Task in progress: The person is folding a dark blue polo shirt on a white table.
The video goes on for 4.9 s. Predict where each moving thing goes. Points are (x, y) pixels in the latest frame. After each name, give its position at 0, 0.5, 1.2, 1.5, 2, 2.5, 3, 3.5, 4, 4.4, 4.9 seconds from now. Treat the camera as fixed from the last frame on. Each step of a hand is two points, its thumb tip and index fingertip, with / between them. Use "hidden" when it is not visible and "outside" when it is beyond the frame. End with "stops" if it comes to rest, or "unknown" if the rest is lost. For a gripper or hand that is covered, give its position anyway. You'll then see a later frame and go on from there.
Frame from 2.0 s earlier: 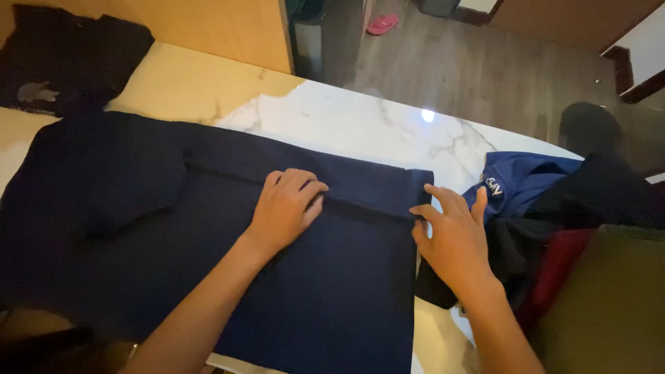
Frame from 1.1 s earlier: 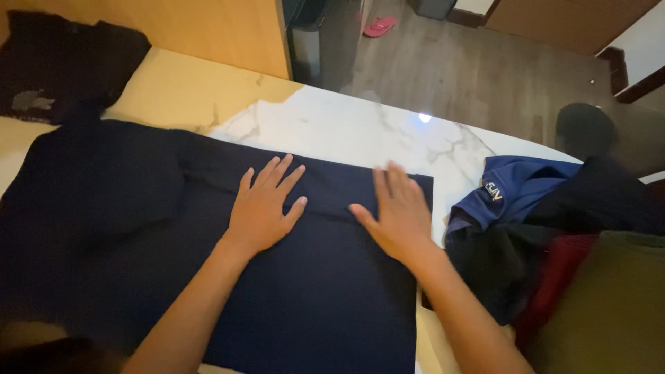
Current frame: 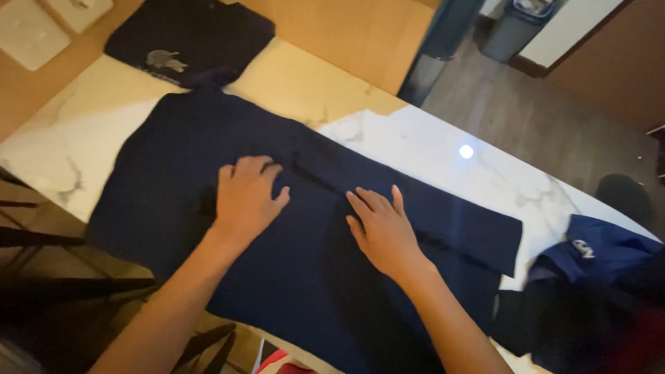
dark blue polo shirt: (286, 239) (274, 232) (268, 214) (285, 223) (272, 224) (286, 234) (298, 211) (314, 209) (331, 222) stops
left hand: (284, 190)/(278, 161) (215, 161)/(206, 152) (197, 81)/(189, 93) (201, 103)/(195, 113) (234, 158)/(232, 117) (254, 148)/(245, 114) (289, 136)/(292, 101) (276, 145)/(276, 108) (247, 150)/(243, 110) (243, 172)/(244, 135) (230, 213)/(232, 170)
right hand: (350, 220)/(351, 192) (282, 198)/(278, 162) (258, 157)/(249, 136) (252, 168)/(262, 130) (275, 171)/(292, 136) (321, 166)/(344, 134) (331, 148)/(354, 118) (350, 146)/(368, 115) (322, 168)/(337, 135) (340, 171)/(359, 139) (284, 209)/(283, 161)

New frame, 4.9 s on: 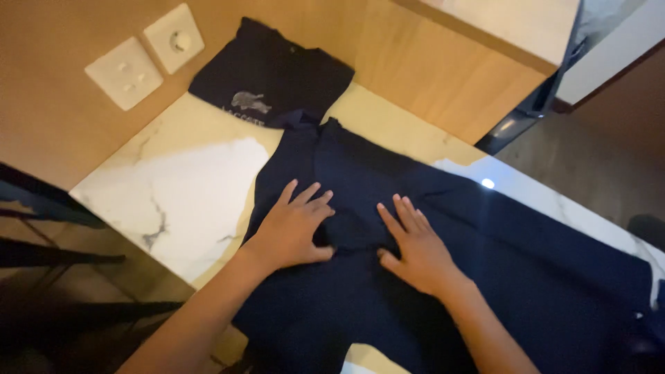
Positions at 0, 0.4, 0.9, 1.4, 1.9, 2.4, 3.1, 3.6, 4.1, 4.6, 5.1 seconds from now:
dark blue polo shirt: (436, 270) (434, 272) (443, 268) (440, 270) (430, 276) (436, 271) (451, 234) (453, 225) (493, 239) (496, 240) (461, 235)
left hand: (329, 259)/(329, 213) (340, 224)/(332, 204) (343, 198)/(333, 195) (340, 147)/(325, 129) (355, 187)/(351, 149) (382, 205)/(378, 160) (426, 181)/(424, 136) (463, 185)/(481, 171) (504, 190)/(507, 187) (523, 203)/(524, 196) (501, 214)/(504, 197)
right hand: (381, 255)/(382, 206) (403, 257)/(385, 208) (405, 218)/(404, 206) (398, 174)/(418, 146) (387, 193)/(408, 163) (422, 221)/(449, 187) (480, 204)/(504, 181) (560, 242)/(558, 220) (638, 267)/(634, 258) (600, 236)/(602, 215) (555, 237)/(564, 208)

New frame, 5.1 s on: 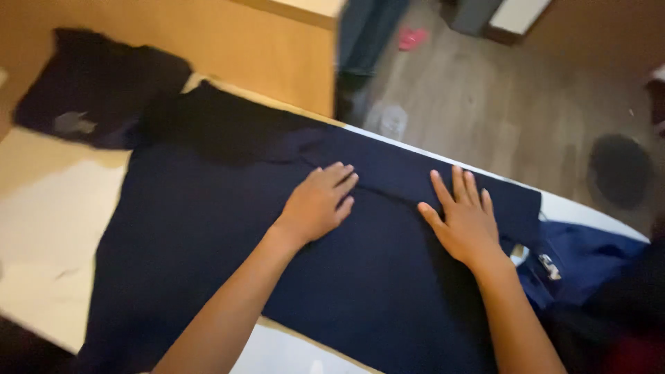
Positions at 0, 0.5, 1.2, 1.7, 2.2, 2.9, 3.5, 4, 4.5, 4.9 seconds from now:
dark blue polo shirt: (317, 223) (297, 209) (241, 211) (242, 220) (219, 219) (257, 214) (285, 211) (308, 223) (317, 226) (325, 228)
left hand: (348, 196)/(352, 176) (196, 252)/(183, 220) (118, 215)/(133, 203) (113, 215)/(130, 205) (101, 212)/(107, 187) (120, 207)/(113, 193) (212, 191)/(217, 160) (226, 214)/(218, 180) (248, 252)/(249, 244) (250, 249)/(254, 243)
right hand: (422, 207)/(435, 172) (251, 274)/(244, 234) (110, 296)/(139, 249) (135, 267)/(137, 253) (153, 175)/(167, 162) (223, 126)/(236, 111) (228, 205)/(235, 159) (255, 248)/(249, 200) (295, 292)/(293, 264) (313, 311)/(315, 283)

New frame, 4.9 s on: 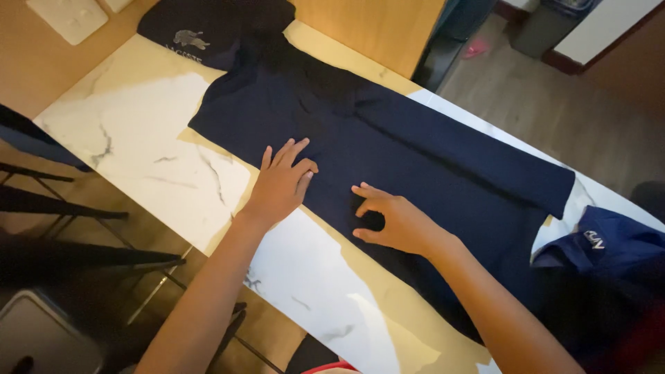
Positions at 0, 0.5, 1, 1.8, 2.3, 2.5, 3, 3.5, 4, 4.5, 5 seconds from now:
dark blue polo shirt: (379, 166) (381, 173) (386, 178) (377, 173) (387, 161) (394, 163) (381, 157) (388, 158) (375, 162) (366, 160) (336, 156)
left hand: (309, 173)/(312, 170) (305, 187)/(314, 176) (320, 182)/(320, 174) (319, 158)/(319, 157) (341, 163)/(339, 154) (397, 191)/(393, 182) (388, 183)/(387, 157) (400, 182)/(395, 176) (314, 172)/(294, 143) (294, 194)/(294, 165) (222, 141)/(208, 109)
right hand: (357, 235)/(360, 214) (358, 230)/(366, 223) (373, 247)/(378, 232) (469, 255)/(466, 240) (548, 251)/(541, 232) (478, 247)/(487, 216) (491, 259)/(506, 230) (500, 236)/(502, 233) (400, 227)/(402, 195) (306, 184)/(306, 153) (320, 188)/(327, 156)

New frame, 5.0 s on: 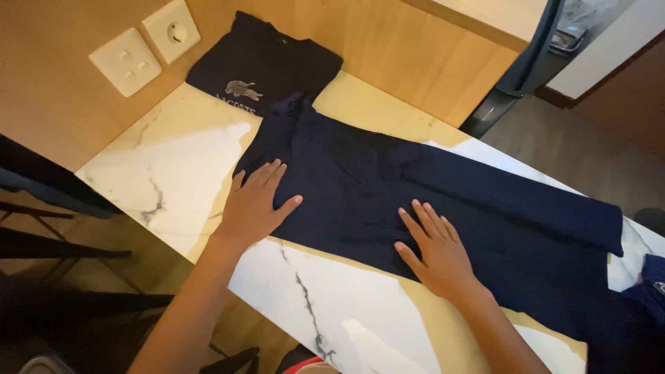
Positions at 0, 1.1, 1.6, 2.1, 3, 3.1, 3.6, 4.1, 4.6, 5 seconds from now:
left hand: (298, 199)/(280, 165) (380, 234)/(383, 230) (446, 256)/(433, 240) (415, 232)/(390, 222) (448, 241)/(451, 202) (445, 243)/(446, 206) (363, 224)/(364, 185) (341, 197)/(338, 173) (332, 194)/(327, 168) (324, 194)/(320, 170)
right hand: (399, 245)/(405, 210) (516, 260)/(509, 253) (526, 265)/(531, 260) (565, 271)/(576, 275) (539, 267)/(566, 243) (537, 264)/(563, 241) (419, 256)/(438, 219) (414, 231)/(426, 201) (358, 169)/(368, 158) (362, 159)/(376, 155)

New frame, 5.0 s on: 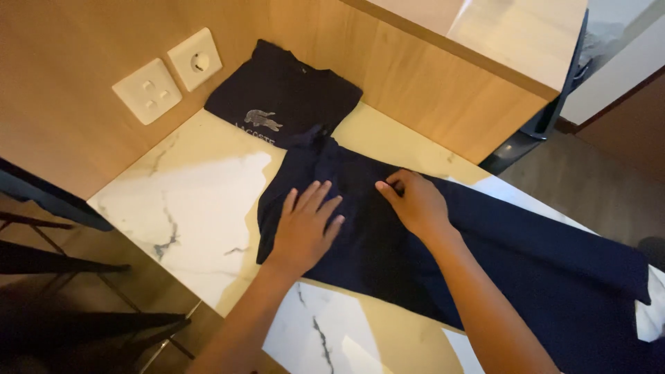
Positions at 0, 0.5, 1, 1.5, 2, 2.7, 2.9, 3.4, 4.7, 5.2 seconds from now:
dark blue polo shirt: (431, 244) (444, 251) (439, 248) (440, 260) (441, 253) (448, 249) (448, 242) (470, 249) (461, 254) (484, 288)
left hand: (341, 221)/(337, 197) (358, 183)/(358, 164) (302, 231)/(312, 213) (343, 235)/(357, 211) (327, 225)/(321, 202) (442, 277)/(447, 262) (455, 282)/(457, 267) (507, 293)/(512, 265) (514, 308)/(514, 261) (555, 354)/(544, 334)
right hand: (380, 187)/(393, 183) (396, 219)/(411, 205) (399, 266)/(385, 257) (354, 261)/(355, 232) (379, 255)/(379, 233) (473, 282)/(476, 269) (526, 298)/(528, 288) (583, 316)/(593, 315) (548, 340)/(572, 303) outside/(646, 361)

